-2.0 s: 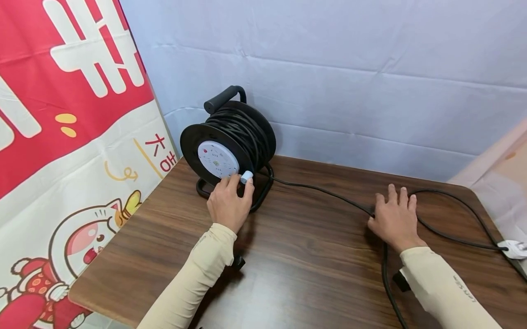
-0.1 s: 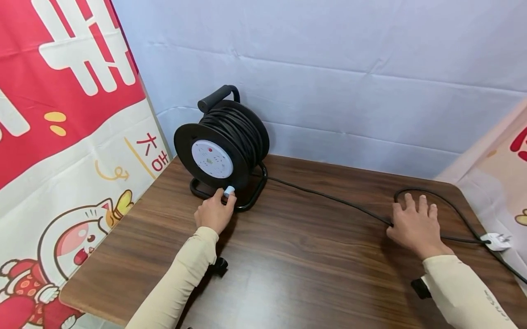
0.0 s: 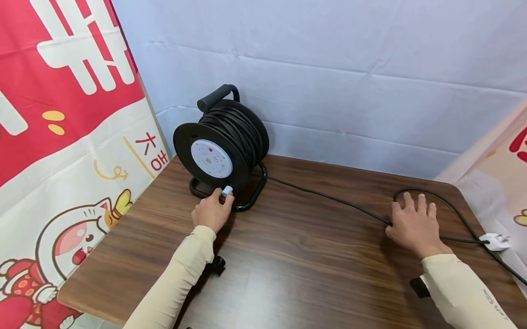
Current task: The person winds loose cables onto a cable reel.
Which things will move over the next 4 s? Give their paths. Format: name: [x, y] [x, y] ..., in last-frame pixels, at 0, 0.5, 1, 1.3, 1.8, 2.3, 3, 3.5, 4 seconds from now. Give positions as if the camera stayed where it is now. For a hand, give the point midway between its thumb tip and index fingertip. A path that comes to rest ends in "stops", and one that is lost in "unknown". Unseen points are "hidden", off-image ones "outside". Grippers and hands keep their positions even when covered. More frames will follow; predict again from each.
black power cord with white plug: [360, 208] [363, 210] [365, 212] [367, 215] [370, 217] [371, 216] [372, 215] [370, 213] [365, 210]
left hand: [233, 196] [224, 195] [211, 189] [202, 185] [189, 172] [181, 160] [184, 142] [192, 139] [207, 140]
right hand: [397, 215] [401, 215] [409, 220] [416, 219] [432, 224] [439, 226] [439, 227] [436, 225] [425, 222]

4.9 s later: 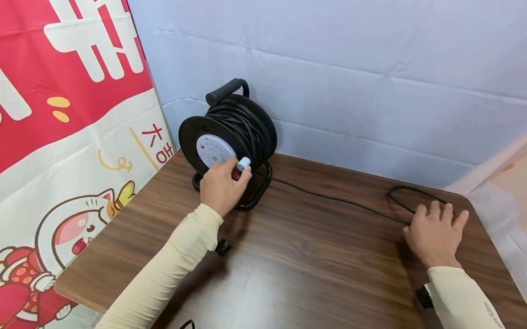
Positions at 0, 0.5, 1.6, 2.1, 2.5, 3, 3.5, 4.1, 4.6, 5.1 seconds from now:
left hand: [248, 172] [250, 182] [249, 188] [244, 194] [242, 194] [238, 191] [235, 189] [228, 188] [217, 183] [207, 178]
right hand: [420, 220] [399, 210] [414, 215] [432, 210] [433, 215] [453, 215] [459, 215] [465, 225] [457, 226] [445, 230]

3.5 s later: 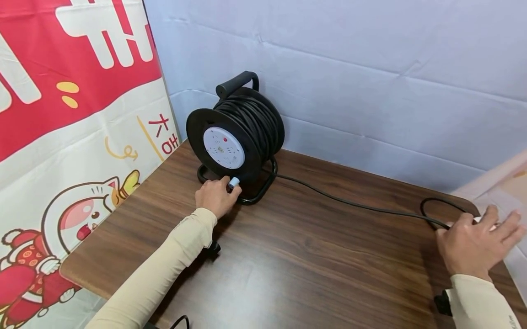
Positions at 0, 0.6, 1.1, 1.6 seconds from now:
left hand: [240, 184] [232, 182] [222, 177] [212, 172]
right hand: [467, 222] [472, 232] [464, 233] [451, 236]

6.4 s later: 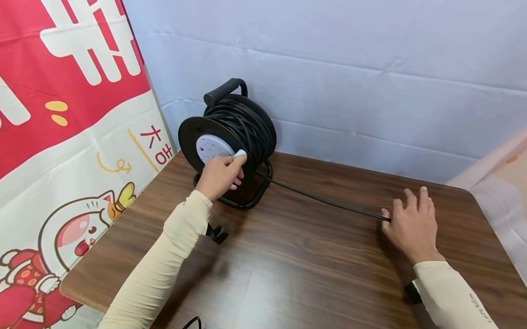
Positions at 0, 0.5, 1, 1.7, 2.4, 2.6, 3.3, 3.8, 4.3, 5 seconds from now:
black power cord with white plug: [324, 201] [312, 200] [304, 199] [298, 199] [292, 197] [289, 197] [282, 196] [276, 196] [269, 201] [262, 199]
left hand: [249, 166] [255, 182] [253, 193] [250, 195] [244, 197] [241, 197] [232, 195] [225, 193] [212, 194] [200, 184]
right hand: [397, 208] [373, 206] [351, 202] [342, 201] [330, 199] [326, 198] [310, 196] [302, 198] [291, 202] [278, 197]

